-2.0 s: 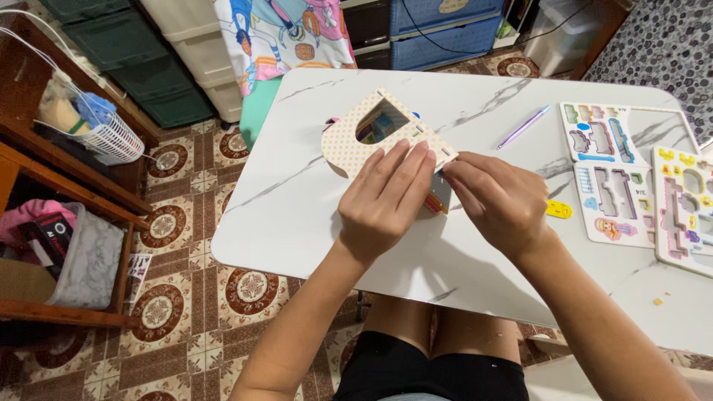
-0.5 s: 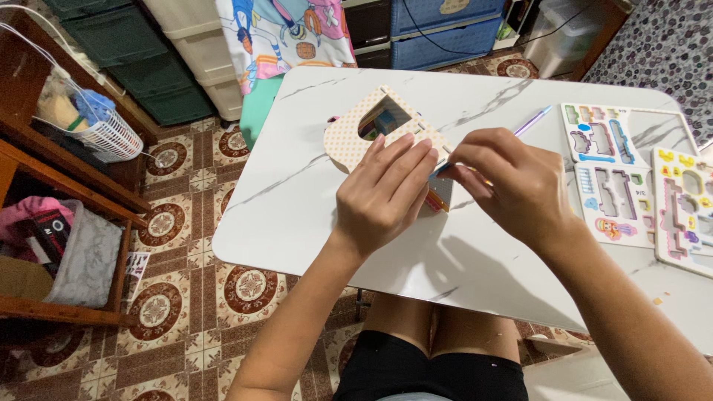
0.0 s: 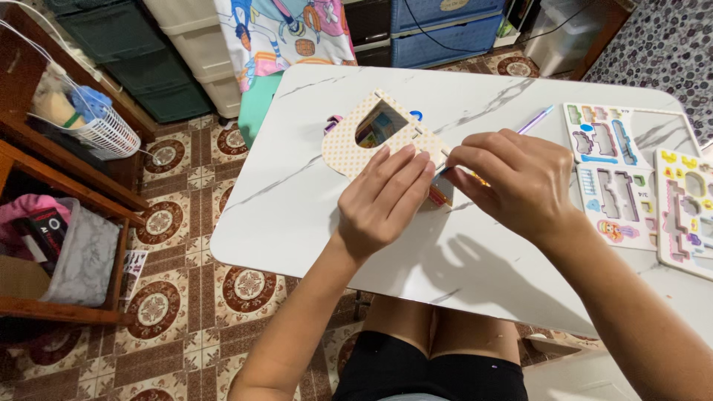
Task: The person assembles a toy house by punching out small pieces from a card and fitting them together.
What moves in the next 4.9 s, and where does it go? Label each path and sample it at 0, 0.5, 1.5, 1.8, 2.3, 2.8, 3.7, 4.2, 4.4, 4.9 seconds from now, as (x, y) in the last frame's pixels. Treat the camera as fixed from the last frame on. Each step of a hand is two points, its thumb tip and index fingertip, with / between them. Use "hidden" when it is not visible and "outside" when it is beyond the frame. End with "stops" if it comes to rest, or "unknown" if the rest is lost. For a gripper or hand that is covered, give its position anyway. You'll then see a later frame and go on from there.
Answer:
cardboard toy house: (388, 145) (387, 142) (388, 143) (389, 140) (394, 140) (399, 135) (455, 213) (442, 214) (437, 217) (435, 217)
left hand: (421, 177)/(428, 161) (421, 180)/(429, 162) (427, 177)/(435, 159) (425, 174)/(428, 153) (413, 191)/(405, 180) (412, 183)/(406, 175) (418, 132)/(414, 131) (428, 141)/(431, 137) (426, 145)/(428, 143) (431, 149)/(432, 147)
right hand: (447, 164)/(457, 157) (452, 165)/(454, 159) (447, 160)/(453, 154) (453, 158)/(457, 154) (434, 175)/(432, 164) (424, 182)/(424, 167) (495, 155)/(491, 134) (486, 177)/(486, 144) (503, 152)/(520, 136) (488, 162)/(493, 151)

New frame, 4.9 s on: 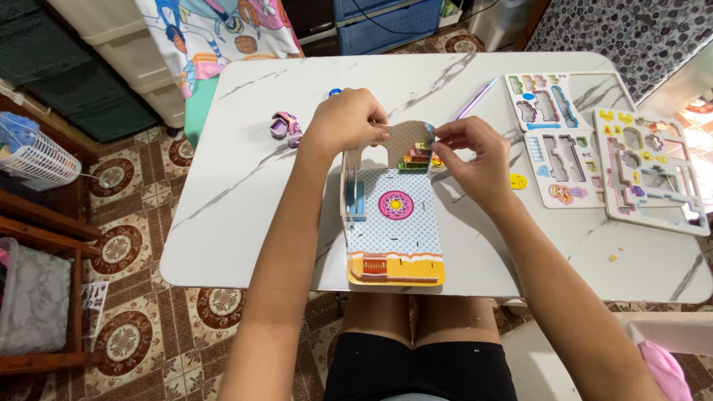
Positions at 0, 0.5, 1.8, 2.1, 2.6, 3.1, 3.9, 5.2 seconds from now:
left hand: (380, 138)/(381, 136) (398, 142)/(398, 136) (409, 147)/(399, 138) (406, 144)/(396, 139) (412, 138)/(401, 133) (410, 140)/(404, 133) (415, 147)/(401, 140) (387, 110)/(389, 97)
right hand: (436, 144)/(440, 133) (430, 148)/(425, 135) (430, 149)/(435, 142) (431, 145)/(436, 138) (430, 145)/(431, 137) (423, 154)/(424, 138) (425, 152)/(428, 143) (437, 153)/(446, 124)

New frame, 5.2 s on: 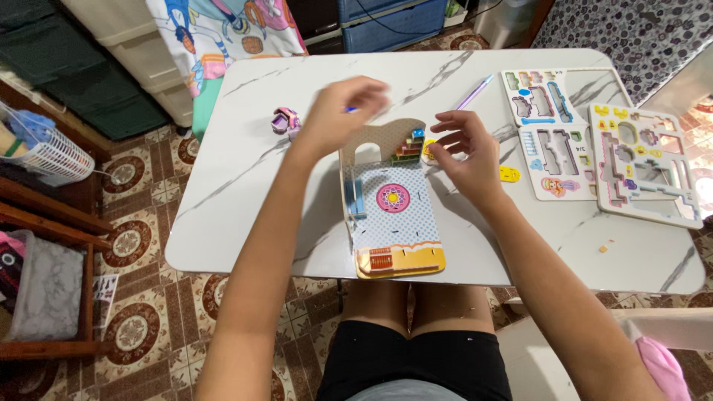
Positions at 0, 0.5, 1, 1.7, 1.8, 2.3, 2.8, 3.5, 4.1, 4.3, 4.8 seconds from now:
cardboard toy house: (392, 200) (390, 196) (360, 142) (372, 139) (372, 139) (368, 128) (362, 114) (349, 136) (343, 140) (344, 144) (367, 162)
left hand: (382, 103)/(385, 91) (331, 187)/(324, 127) (281, 151)/(340, 137) (313, 151)/(346, 141) (311, 149)/(346, 142) (298, 134)/(336, 115) (258, 138)/(304, 116) (275, 153)/(295, 147) (275, 150)/(290, 149) (274, 149)/(291, 148) (296, 159)/(312, 159)
right hand: (430, 145)/(439, 117) (413, 139)/(414, 129) (411, 106)/(411, 109) (397, 124)/(406, 111) (400, 124)/(407, 113) (456, 85)/(417, 91) (422, 113)/(427, 97) (401, 147)/(416, 133) (387, 156)/(405, 136) (382, 159)/(405, 138) (414, 140)/(440, 158)

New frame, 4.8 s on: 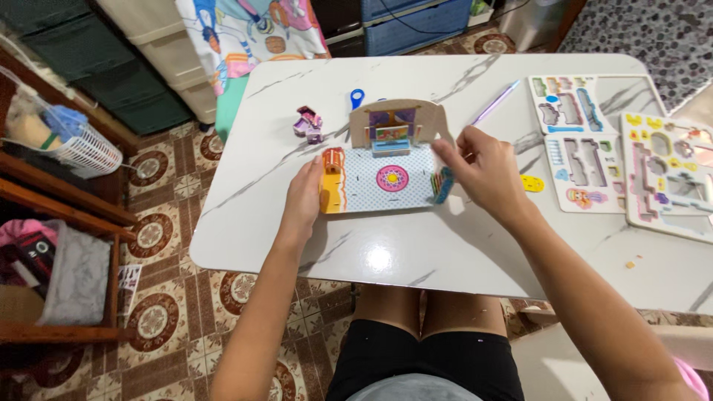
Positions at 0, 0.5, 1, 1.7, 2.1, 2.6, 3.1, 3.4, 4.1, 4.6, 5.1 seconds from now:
cardboard toy house: (387, 165) (407, 166) (405, 166) (395, 160) (395, 160) (395, 160) (395, 160) (395, 160) (395, 160) (443, 118) (453, 129)
purple and pink miniature sofa: (310, 117) (310, 117) (312, 115) (389, 175) (420, 195) (441, 185) (421, 178) (402, 166) (413, 165) (443, 140) (486, 131)
left hand: (316, 159)/(332, 159) (290, 125)/(291, 121) (306, 111)/(307, 106) (383, 168)/(388, 159) (415, 182)/(418, 167) (414, 180)/(424, 171) (409, 197)/(413, 183) (388, 213)/(387, 198) (373, 201)/(385, 198) (421, 163)/(396, 132) (402, 153)/(400, 136)
right hand: (436, 144)/(462, 162) (514, 121)/(509, 150) (459, 108)/(463, 125) (451, 175)/(432, 165) (458, 205)/(433, 189) (451, 193)/(449, 190) (433, 189)/(432, 187) (414, 174)/(429, 163) (410, 165)/(427, 164) (449, 131)/(448, 142) (493, 141)/(490, 143)

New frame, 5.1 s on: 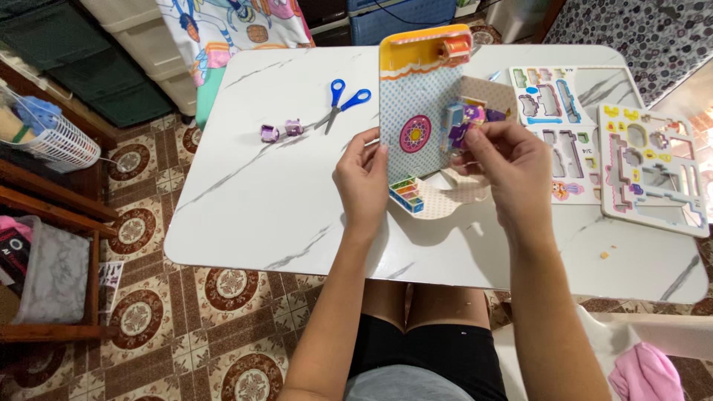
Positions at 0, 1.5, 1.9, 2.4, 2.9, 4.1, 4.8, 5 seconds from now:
cardboard toy house: (432, 123) (417, 128) (417, 128) (417, 128) (420, 126) (421, 119) stops
purple and pink miniature sofa: (467, 125) (402, 149) (402, 148) (400, 149) (399, 149) (397, 145) stops
left hand: (384, 147)/(382, 130) (388, 159)/(385, 143) (388, 159)/(387, 143) (384, 161)/(379, 145) stops
right hand: (474, 134)/(471, 137) (405, 150)/(416, 156) (405, 150)/(416, 156) (401, 154)/(414, 159) (401, 154)/(413, 158) (399, 152)/(411, 155) stops

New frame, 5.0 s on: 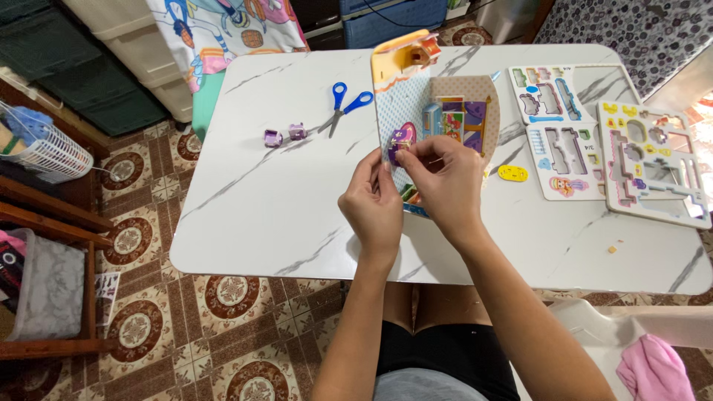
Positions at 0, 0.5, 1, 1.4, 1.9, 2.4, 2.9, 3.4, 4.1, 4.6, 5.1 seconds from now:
cardboard toy house: (429, 118) (421, 116) (426, 115) (424, 114) (436, 114) (442, 127) (436, 124) (417, 134) (427, 139) (423, 136) (417, 131)
purple and pink miniature sofa: (398, 146) (396, 143) (404, 142) (403, 141) (405, 144) (406, 161) (406, 158) (380, 153) (388, 160) (383, 157) (387, 164)
left hand: (386, 163)/(382, 147) (384, 164)/(374, 143) (395, 164)/(386, 147) (394, 166)/(383, 141) (393, 165)/(388, 146) (392, 176)/(388, 160) (389, 175)/(385, 162) (369, 161)/(364, 150) (381, 157)/(381, 150) (375, 155)/(376, 148) (342, 165)/(336, 153)
right hand: (403, 152)/(410, 155) (396, 152)/(403, 155) (405, 150)/(415, 150) (403, 150)/(412, 152) (402, 158)/(414, 157) (436, 155)/(437, 149) (430, 153)/(426, 132) (507, 108)/(542, 66) (473, 154)/(487, 82) (471, 145)/(476, 84) (456, 93)/(431, 76)

